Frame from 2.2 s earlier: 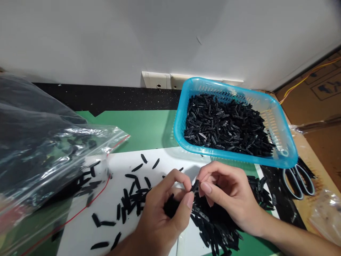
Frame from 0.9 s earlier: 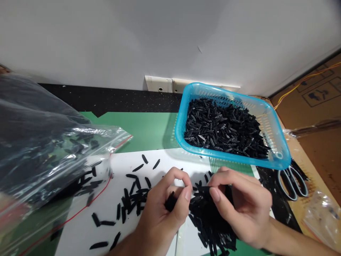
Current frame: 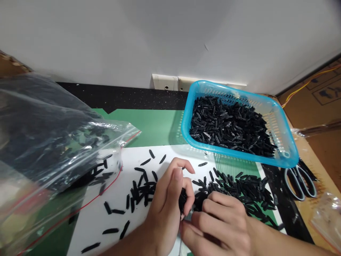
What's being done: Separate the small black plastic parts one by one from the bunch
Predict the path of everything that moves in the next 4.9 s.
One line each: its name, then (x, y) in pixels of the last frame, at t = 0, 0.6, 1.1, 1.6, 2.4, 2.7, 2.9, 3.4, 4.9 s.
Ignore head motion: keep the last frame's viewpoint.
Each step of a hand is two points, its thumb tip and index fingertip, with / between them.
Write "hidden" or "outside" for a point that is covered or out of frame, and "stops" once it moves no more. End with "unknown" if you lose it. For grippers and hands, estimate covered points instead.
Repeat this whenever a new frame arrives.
bunch of small black plastic parts: (183, 201) (182, 204) (177, 195) (177, 194) (177, 192) (177, 192) (178, 192) (181, 194) (181, 202)
small black plastic part: hidden hidden (201, 181) (201, 178) (200, 177) (201, 177) (201, 176) (207, 177) hidden
left hand: (180, 166)/(192, 180) (186, 168)/(192, 192) (191, 178)/(192, 197) (192, 178)/(194, 190) (193, 175)/(196, 186) (193, 176)/(196, 186) (194, 177)/(197, 188) (201, 179)/(203, 187) (175, 166)/(190, 165)
right hand: (187, 223)/(186, 236) (204, 207)/(203, 211) (203, 179)/(207, 181) (202, 179)/(205, 178) (201, 182)/(200, 176) (202, 181)/(202, 177) (202, 181)/(203, 177) (203, 186)/(207, 177) (198, 205)/(190, 200)

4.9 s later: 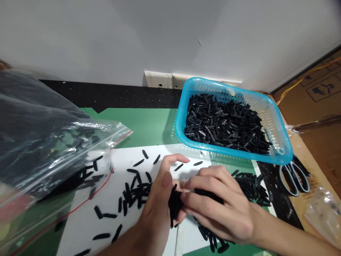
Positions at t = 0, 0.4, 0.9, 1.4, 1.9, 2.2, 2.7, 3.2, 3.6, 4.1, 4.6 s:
bunch of small black plastic parts: (175, 204) (180, 215) (177, 211) (173, 201) (165, 197) (172, 201) (170, 196) stops
small black plastic part: hidden hidden hidden hidden (185, 171) (177, 165) (192, 173) (198, 177) (199, 180) (195, 187) (196, 182)
left hand: (169, 167)/(185, 166) (180, 175)/(196, 174) (186, 176)/(191, 201) (189, 183)/(187, 203) (181, 171)/(184, 187) (175, 167)/(180, 188) (189, 174)/(189, 193) (191, 176)/(196, 193) (190, 175)/(180, 215) (190, 179)/(175, 212) (191, 178)/(183, 206)
right hand: (193, 207)/(184, 202) (190, 199)/(181, 202) (201, 180)/(203, 180) (201, 177)/(196, 177) (194, 174)/(187, 167) (198, 207)/(187, 198) (208, 191)/(194, 189) (204, 177)/(202, 177) (205, 181)/(204, 181) (204, 188)/(199, 189) (201, 186)/(197, 181)

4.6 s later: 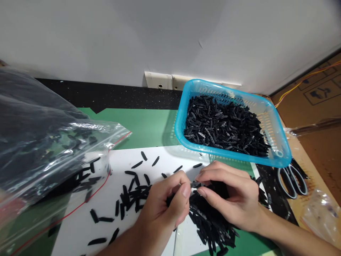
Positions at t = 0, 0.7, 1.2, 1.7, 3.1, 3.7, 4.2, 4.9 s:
bunch of small black plastic parts: (170, 200) (169, 199) (175, 211) (178, 217) hidden hidden (175, 216) (174, 211)
small black plastic part: hidden hidden hidden hidden (195, 184) (195, 184) (228, 163) hidden
left hand: (190, 181)/(182, 210) (188, 178)/(187, 204) (181, 174)/(190, 196) (168, 181)/(195, 185) (188, 179)/(185, 209) (189, 179)/(190, 203) (183, 174)/(190, 198) (169, 171)/(185, 171)
right hand: (200, 189)/(197, 185) (201, 188)/(200, 187) (230, 154)/(226, 153) (187, 216)/(179, 214) (195, 187)/(194, 186) (201, 188)/(200, 189) (233, 165)/(226, 167) (197, 206)/(187, 202)

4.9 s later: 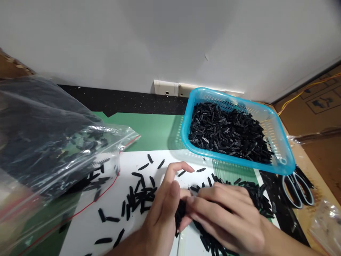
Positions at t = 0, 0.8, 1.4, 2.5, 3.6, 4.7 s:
bunch of small black plastic parts: (180, 212) (178, 207) (177, 204) hidden (181, 214) hidden
small black plastic part: hidden (200, 186) (201, 186) (201, 188) (225, 180) hidden
left hand: (177, 173)/(190, 174) (194, 183)/(194, 206) (195, 182)/(194, 201) (195, 181)/(193, 210) (186, 175)/(195, 195) (197, 182)/(196, 212)
right hand: (202, 208)/(192, 204) (204, 183)/(204, 188) (204, 186)/(205, 189) (205, 183)/(208, 199) (228, 179)/(227, 182) (201, 199)/(201, 201)

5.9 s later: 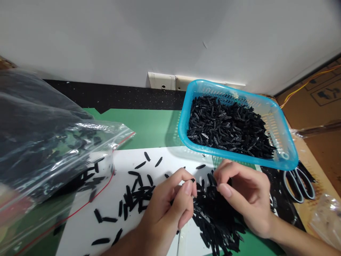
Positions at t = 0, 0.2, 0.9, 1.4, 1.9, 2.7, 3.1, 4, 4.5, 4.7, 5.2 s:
bunch of small black plastic parts: hidden hidden hidden hidden hidden (179, 214) (184, 220) (175, 203) (177, 208) (178, 210) (180, 217)
small black plastic part: (192, 181) (200, 187) (201, 183) (204, 186) (203, 188) hidden hidden hidden hidden hidden hidden
small black plastic part: hidden hidden hidden hidden hidden hidden hidden (197, 185) (199, 182) (200, 183) (235, 148)
left hand: (193, 178)/(193, 201) (199, 183)/(198, 209) (194, 182)/(195, 202) (193, 181)/(197, 199) (195, 184)/(196, 203) (175, 173)/(194, 187) (181, 182)/(197, 184) (192, 182)/(193, 198) (191, 180)/(194, 201) (193, 183)/(193, 201) (188, 175)/(194, 197)
right hand: (215, 185)/(220, 194) (213, 192)/(221, 201) (204, 187)/(204, 185) (206, 191)/(209, 190) (209, 188)/(208, 190) (205, 201)/(198, 198) (190, 219)/(189, 227) (201, 192)/(203, 189) (204, 185)/(202, 184) (203, 186)/(203, 186) (236, 156)/(231, 151)

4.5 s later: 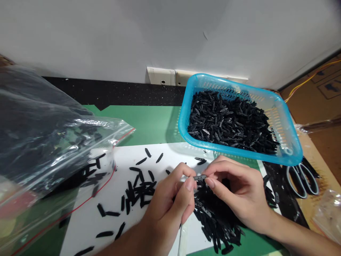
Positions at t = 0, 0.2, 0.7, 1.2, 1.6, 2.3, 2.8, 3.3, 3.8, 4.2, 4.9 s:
bunch of small black plastic parts: (177, 203) (178, 205) (181, 211) (182, 211) (184, 210) (175, 201) hidden hidden hidden hidden hidden
small black plastic part: (200, 178) (200, 179) (236, 143) hidden hidden hidden hidden hidden hidden hidden hidden
small black plastic part: hidden hidden hidden hidden hidden (201, 185) (200, 182) (203, 188) (205, 198) (206, 197) (205, 190)
right hand: (205, 181)/(203, 180) (204, 182)/(203, 182) (237, 152)/(232, 147) (193, 209)/(183, 202) (198, 206)/(191, 208) (203, 187)/(207, 187) (199, 188)/(205, 184) (206, 190)/(207, 195) (203, 198)/(203, 210) (204, 199)/(205, 216) (204, 197)/(206, 209)

